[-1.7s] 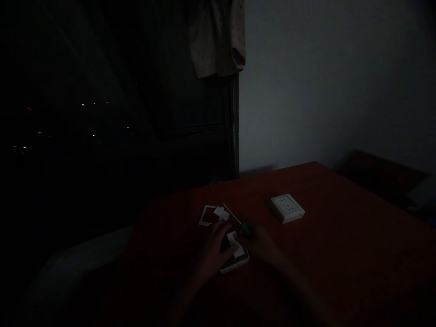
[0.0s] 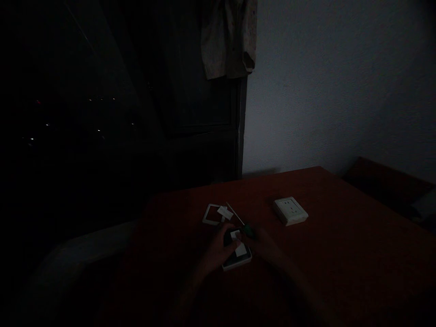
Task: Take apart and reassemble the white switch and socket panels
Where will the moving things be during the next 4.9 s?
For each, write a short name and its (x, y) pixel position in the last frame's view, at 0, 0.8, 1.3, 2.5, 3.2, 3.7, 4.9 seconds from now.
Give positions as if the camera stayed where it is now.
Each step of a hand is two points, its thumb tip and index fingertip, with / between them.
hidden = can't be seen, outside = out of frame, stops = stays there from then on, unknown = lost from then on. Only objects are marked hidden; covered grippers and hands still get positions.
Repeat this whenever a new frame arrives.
white switch rocker: (225, 213) (226, 211) (226, 242) (228, 247) stops
left hand: (238, 243)/(237, 230) (227, 216)/(226, 204) (226, 255)/(229, 230) (227, 240)/(224, 231) (227, 242)/(225, 231) (227, 242)/(226, 230) (222, 234)/(220, 225)
right hand: (239, 235)/(243, 238) (244, 227)/(247, 235) (244, 228)/(246, 233) (238, 237)/(240, 238) (238, 238)/(242, 239) (238, 238)/(240, 238) (240, 232)/(241, 237)

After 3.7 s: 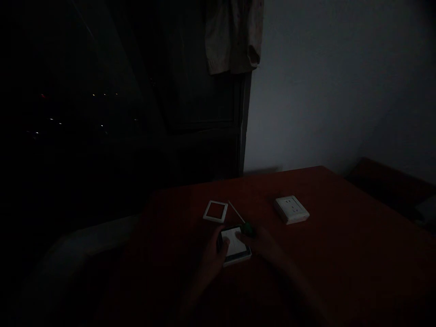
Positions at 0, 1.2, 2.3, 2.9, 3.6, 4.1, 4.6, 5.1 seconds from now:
green-handled screwdriver: (245, 223) (244, 223) (248, 220) (250, 218) (249, 218) (248, 220) (291, 214) (315, 228)
switch base with dark inner plate: (234, 246) (234, 245) (234, 245) (234, 245) (235, 245) (236, 245) (257, 225) (273, 212)
white switch rocker: (238, 241) (238, 241) (238, 240) (238, 240) (239, 242) (239, 242) (261, 221) (276, 210)
white switch rocker: (229, 243) (229, 243) (230, 242) (230, 242) (231, 244) (230, 245) (253, 223) (268, 212)
white square switch frame: (215, 212) (215, 212) (214, 210) (236, 240) (236, 242) (236, 243) (257, 223) (273, 211)
left hand: (227, 239)/(226, 227) (222, 231)/(220, 221) (217, 221)/(217, 199) (236, 258)/(238, 226) (237, 261)/(238, 227) (236, 265)/(238, 228) (260, 241)/(258, 210) (278, 225)/(273, 202)
right hand: (238, 235)/(240, 235) (240, 229)/(241, 234) (243, 226)/(245, 234) (245, 226)/(246, 231) (245, 226)/(247, 232) (244, 226)/(246, 233) (288, 220)/(285, 218) (320, 238)/(312, 233)

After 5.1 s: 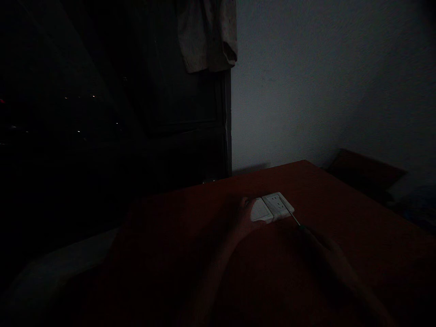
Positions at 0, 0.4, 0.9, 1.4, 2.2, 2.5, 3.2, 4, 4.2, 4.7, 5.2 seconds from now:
green-handled screwdriver: (299, 224) (282, 228) (275, 226) stops
left hand: (265, 224)/(260, 201) (236, 221)/(236, 205) (222, 245)/(227, 230) (226, 248)/(230, 233) (218, 238)/(226, 225) (217, 240)/(222, 228) stops
right hand: (305, 232)/(299, 228) (294, 234)/(281, 223) (288, 231)/(276, 224) (285, 234)/(273, 224) (221, 231)/(217, 237) stops

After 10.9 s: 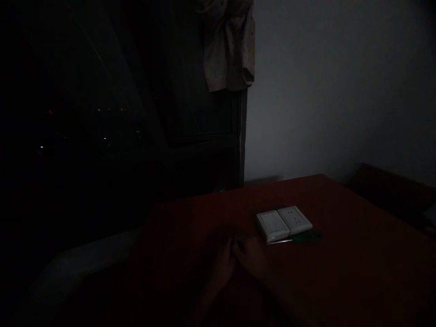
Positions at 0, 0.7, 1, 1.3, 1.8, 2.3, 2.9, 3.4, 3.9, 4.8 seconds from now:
green-handled screwdriver: (294, 239) (294, 239) (294, 239) (294, 239) (294, 239) (294, 239) (294, 239) (294, 239) (292, 239) (322, 218)
left hand: (230, 253)/(234, 237) (230, 254)/(233, 237) (231, 254)/(234, 238) (230, 253)/(234, 237) (230, 254)/(233, 237) (231, 253)/(235, 237) (230, 253)/(234, 238) (231, 253)/(235, 238) (238, 250)/(243, 250) (244, 249)/(246, 240)
right hand: (235, 242)/(231, 248) (234, 242)/(231, 248) (235, 243)/(231, 248) (235, 243)/(231, 248) (235, 243)/(231, 247) (235, 243)/(231, 247) (235, 243)/(231, 247) (235, 244)/(232, 247) (299, 242)/(293, 238) (325, 234)/(321, 223)

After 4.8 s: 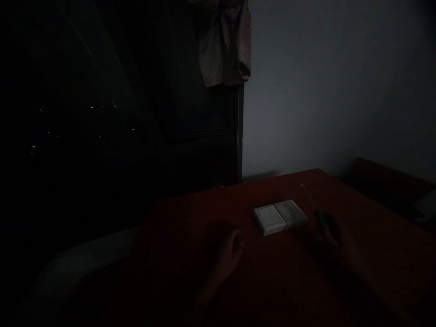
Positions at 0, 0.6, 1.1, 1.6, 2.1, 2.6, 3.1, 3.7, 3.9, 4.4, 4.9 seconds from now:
green-handled screwdriver: (317, 212) (306, 207) (272, 218) (266, 246) (269, 284) (266, 284) (258, 282) (257, 285) (258, 282) (250, 279) (270, 280)
switch base with dark inner plate: (269, 220) (272, 218) (239, 238) (227, 245) (227, 245) (226, 244) (222, 242) (222, 243) (221, 243) (229, 251) (225, 253)
white switch rocker: (273, 216) (276, 216) (242, 234) (231, 241) (230, 241) (230, 240) (225, 239) (225, 239) (225, 239) (231, 244) (227, 245)
white switch rocker: (265, 218) (267, 218) (233, 237) (223, 245) (222, 245) (221, 244) (218, 242) (218, 243) (217, 243) (224, 250) (220, 251)
white square switch frame: (269, 218) (272, 217) (239, 236) (227, 243) (227, 244) (226, 242) (222, 240) (222, 241) (221, 241) (229, 248) (213, 236)
white socket panel: (291, 213) (290, 214) (259, 228) (248, 232) stops
left hand: (242, 243)/(244, 235) (274, 233)/(269, 208) (237, 254)/(237, 223) (228, 262)/(225, 230) (229, 260)/(225, 229) (227, 258)/(224, 230) (223, 253)/(220, 226) (223, 255)/(221, 228) (224, 254)/(220, 228) (236, 262)/(232, 234) (217, 246)/(216, 222)
right hand: (320, 226)/(316, 216) (303, 214)/(302, 217) (272, 226)/(271, 230) (271, 257)/(267, 247) (281, 302)/(272, 280) (277, 303)/(265, 280) (267, 298)/(257, 279) (264, 298)/(257, 281) (269, 299)/(259, 282) (265, 296)/(251, 279) (278, 290)/(269, 274)

